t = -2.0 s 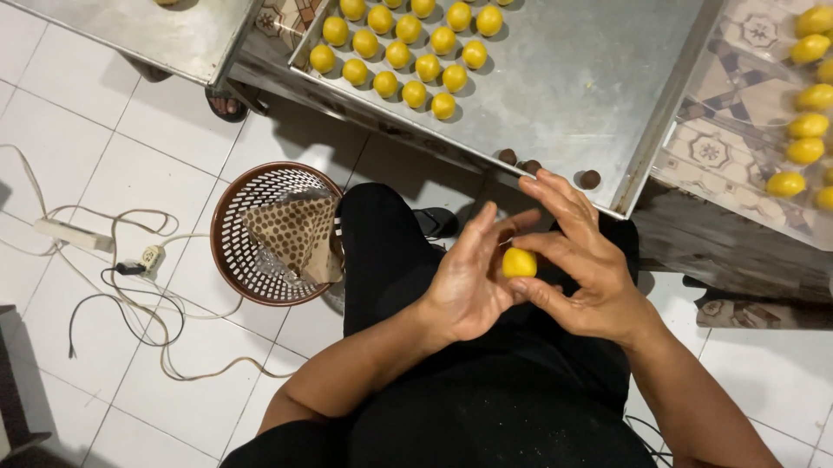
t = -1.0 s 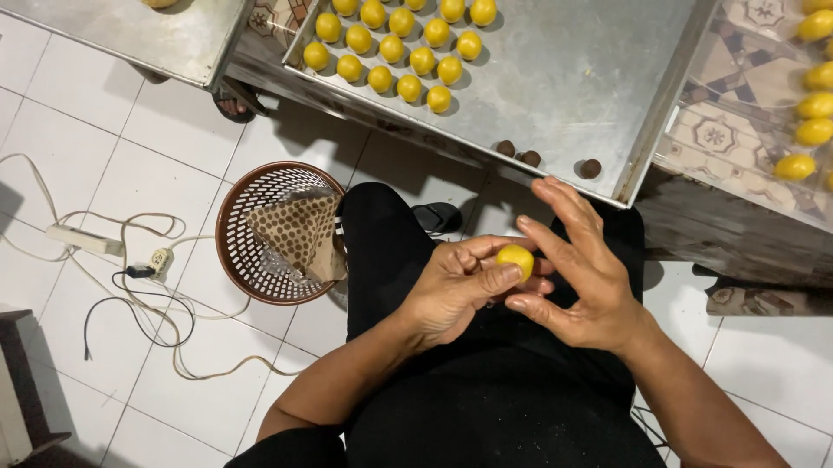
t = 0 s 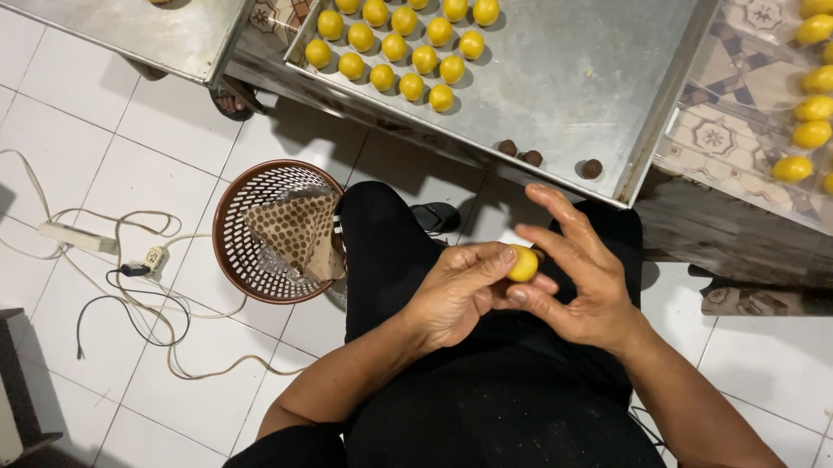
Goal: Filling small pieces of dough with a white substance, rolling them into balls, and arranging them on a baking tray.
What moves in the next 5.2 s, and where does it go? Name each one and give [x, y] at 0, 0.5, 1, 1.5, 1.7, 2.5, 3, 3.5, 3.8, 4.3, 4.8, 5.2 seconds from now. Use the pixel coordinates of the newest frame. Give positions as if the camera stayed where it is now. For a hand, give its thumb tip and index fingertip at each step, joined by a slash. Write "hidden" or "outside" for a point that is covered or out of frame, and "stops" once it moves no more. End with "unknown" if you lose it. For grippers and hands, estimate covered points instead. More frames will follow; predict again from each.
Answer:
yellow dough ball: [522, 264] [528, 266] [530, 272] [528, 272] [534, 271] [528, 257] stops
left hand: [510, 255]/[534, 265] [514, 262]/[538, 253] [510, 267]/[529, 258] [513, 262]/[531, 261] [517, 267]/[537, 255] [513, 239]/[535, 242] [513, 239]/[526, 250] [519, 240]/[532, 252] [524, 241]/[535, 254] [522, 242]/[533, 266] [521, 242]/[538, 265] [517, 239]/[540, 269]
right hand: [510, 287]/[514, 238] [505, 292]/[513, 228] [507, 289]/[509, 239] [503, 294]/[507, 234] [504, 292]/[512, 235] [509, 273]/[525, 214] [511, 266]/[521, 214] [510, 272]/[521, 223] [509, 277]/[518, 227] [514, 274]/[522, 227] [526, 275]/[525, 229] [540, 272]/[525, 235]

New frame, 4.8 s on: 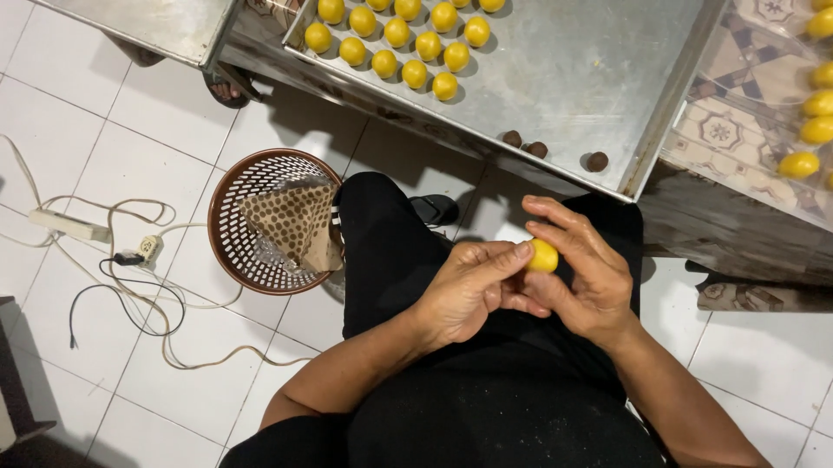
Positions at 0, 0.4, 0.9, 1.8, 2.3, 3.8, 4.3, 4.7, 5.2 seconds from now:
yellow dough ball: [541, 256] [536, 255] [535, 253] [514, 260] hidden hidden [472, 281] [482, 273] [493, 265]
left hand: [523, 238]/[540, 261] [519, 234]/[542, 265] [515, 232]/[539, 261] [497, 204]/[543, 223] [466, 211]/[520, 181] [434, 191]/[498, 165] [455, 230]/[492, 186] [459, 198]/[515, 173] [493, 211]/[522, 209]
right hand: [529, 271]/[528, 224] [543, 269]/[527, 231] [536, 268]/[531, 218] [500, 283]/[525, 208] [431, 298]/[406, 230] [441, 320]/[411, 285] [448, 306]/[425, 235] [440, 293]/[408, 230] [518, 257]/[507, 179]

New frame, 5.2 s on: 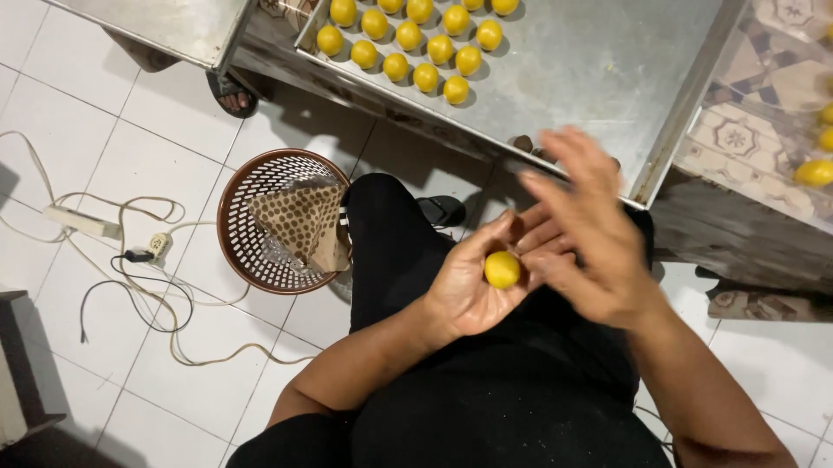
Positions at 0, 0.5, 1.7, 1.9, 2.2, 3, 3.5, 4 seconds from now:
yellow dough ball: [502, 269] [539, 259] [414, 127] [411, 118] [408, 117] [460, 164] [535, 199] hidden
large metal baking tray: [557, 55] [557, 55] outside outside outside outside [567, 10] [567, 10]
left hand: [502, 216]/[532, 214] [501, 209]/[549, 211] [404, 102]/[409, 114] [401, 92]/[410, 109] [391, 89]/[410, 104] [451, 142]/[464, 151] [504, 180]/[541, 178] [456, 175]/[510, 162]
right hand: [528, 262]/[519, 183] [517, 283]/[526, 238] [633, 107]/[661, 85] [626, 113]/[644, 104] [634, 110]/[645, 114] [677, 154]/[689, 161] [565, 173]/[569, 109] [464, 233]/[455, 161]

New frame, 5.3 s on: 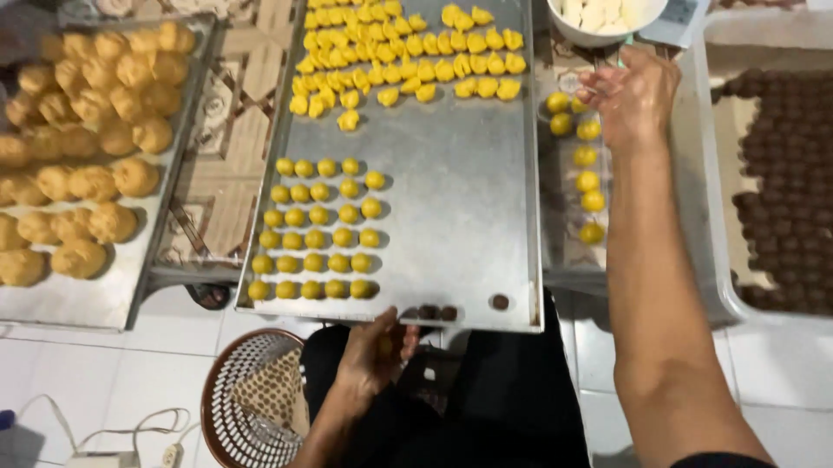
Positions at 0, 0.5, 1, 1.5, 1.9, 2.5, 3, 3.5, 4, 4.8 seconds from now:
yellow dough ball: [385, 344] [373, 361] [361, 378] [349, 396] [349, 389] [386, 380] [390, 381] [392, 395] [388, 404] [385, 395]
white bowl of filling: [607, 12] [614, 20] [394, 97] [193, 167] [212, 174] stops
yellow dough ball: [589, 103] [589, 103] [589, 103] [589, 103] [589, 103] [589, 103] [573, 118] [401, 239] [395, 274] [395, 268]
left hand: [388, 310]/[400, 318] [401, 320]/[408, 325] [427, 316]/[438, 326] [359, 359]/[369, 361] [358, 357]/[369, 351] [403, 349]/[410, 351] [402, 350]/[411, 352] [407, 361]/[414, 364] [402, 369]/[409, 371] [398, 363]/[407, 365]

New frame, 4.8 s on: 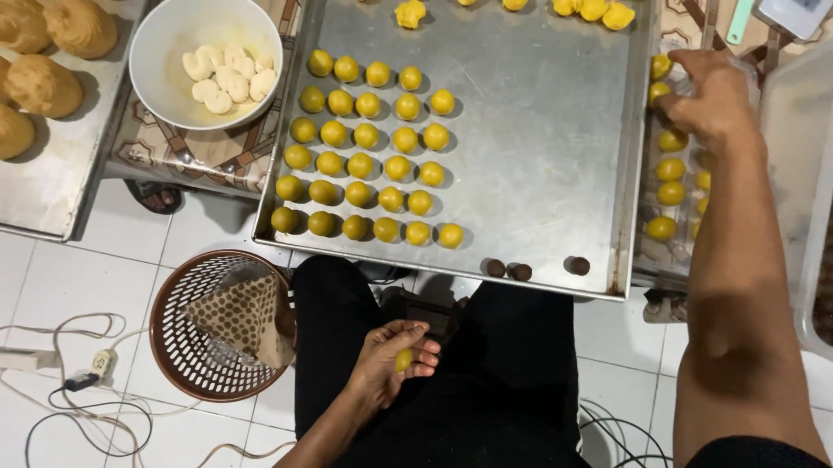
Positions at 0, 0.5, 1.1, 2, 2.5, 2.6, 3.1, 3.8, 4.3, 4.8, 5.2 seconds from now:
yellow dough ball: [404, 359] [407, 361] [413, 358] [412, 353] [404, 351] [401, 344] [396, 336] [397, 333] [399, 329] [399, 325] [407, 323]
yellow dough ball: [660, 65] [655, 76] [503, 103] stops
yellow dough ball: [660, 94] [660, 94] [660, 94] [685, 51] [554, 116] stops
yellow dough ball: [683, 115] [683, 115] [683, 115] [683, 115] [683, 115] [673, 113] [619, 106] [567, 154] stops
yellow dough ball: [673, 140] [673, 140] [673, 140] [673, 140] [673, 140] [673, 140] hidden hidden [552, 133] [518, 152] [518, 152]
yellow dough ball: [670, 169] [670, 169] [670, 169] [670, 169] [670, 169] [670, 169] [670, 169] [670, 169] [670, 169] [657, 136] [646, 109]
left hand: [420, 327]/[427, 328] [422, 327]/[429, 331] [429, 324]/[436, 328] [427, 321]/[434, 323] [417, 319]/[427, 320] [413, 315]/[426, 317] [403, 306]/[418, 314] [404, 304]/[419, 311] [407, 302]/[420, 308] [406, 299]/[420, 305] [413, 295]/[428, 300]
right hand: [671, 106]/[674, 53] [662, 102]/[659, 65] [523, 120]/[511, 93] [673, 73]/[680, 69] [690, 60]/[700, 44] [685, 90]/[707, 85] [624, 112]/[620, 98] [676, 130]/[685, 118] [560, 154]/[555, 132] [689, 142]/[712, 132] [685, 158]/[694, 137]

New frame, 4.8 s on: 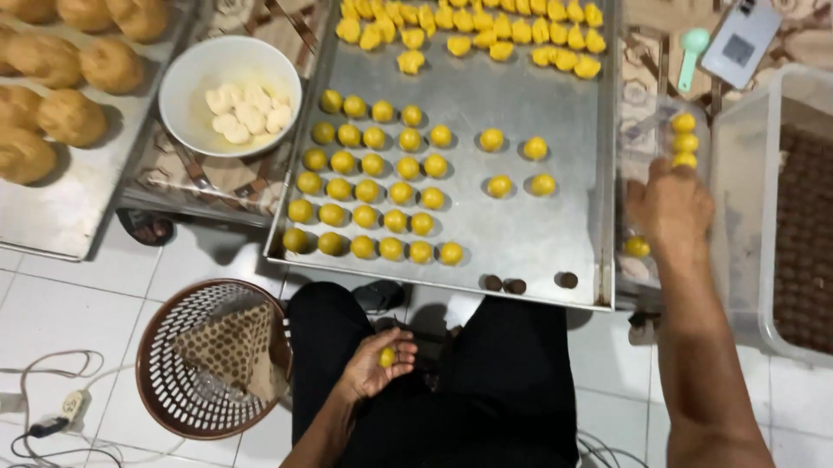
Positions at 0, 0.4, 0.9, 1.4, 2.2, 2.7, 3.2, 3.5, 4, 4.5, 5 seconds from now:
yellow dough ball: [387, 356] [395, 354] [392, 353] [393, 352] [393, 353] [402, 361] [456, 286] [479, 257] hidden hidden hidden
yellow dough ball: [543, 185] [543, 185] [543, 185] [543, 185] [543, 185] [545, 171] [543, 171] [546, 167] [545, 195] [530, 218] [526, 225]
yellow dough ball: [616, 175] [604, 154] [589, 128] [577, 136] stops
left hand: [394, 330]/[408, 337] [402, 326]/[416, 331] [401, 327]/[413, 329] [400, 327]/[413, 328] [402, 326]/[414, 328] [415, 335]/[425, 337] [478, 251]/[486, 244] [500, 221]/[503, 215] [528, 206]/[521, 198] [532, 218]/[527, 212] [521, 216]/[524, 213]
right hand: [639, 185]/[657, 177] [638, 199]/[643, 182] [589, 141]/[588, 114] [580, 154]/[587, 120] [570, 198]/[554, 175] [560, 186]/[556, 159] [552, 177]/[550, 153] [556, 173]/[549, 153] [540, 200]/[547, 178] [537, 225]/[539, 189] [534, 229]/[536, 195]

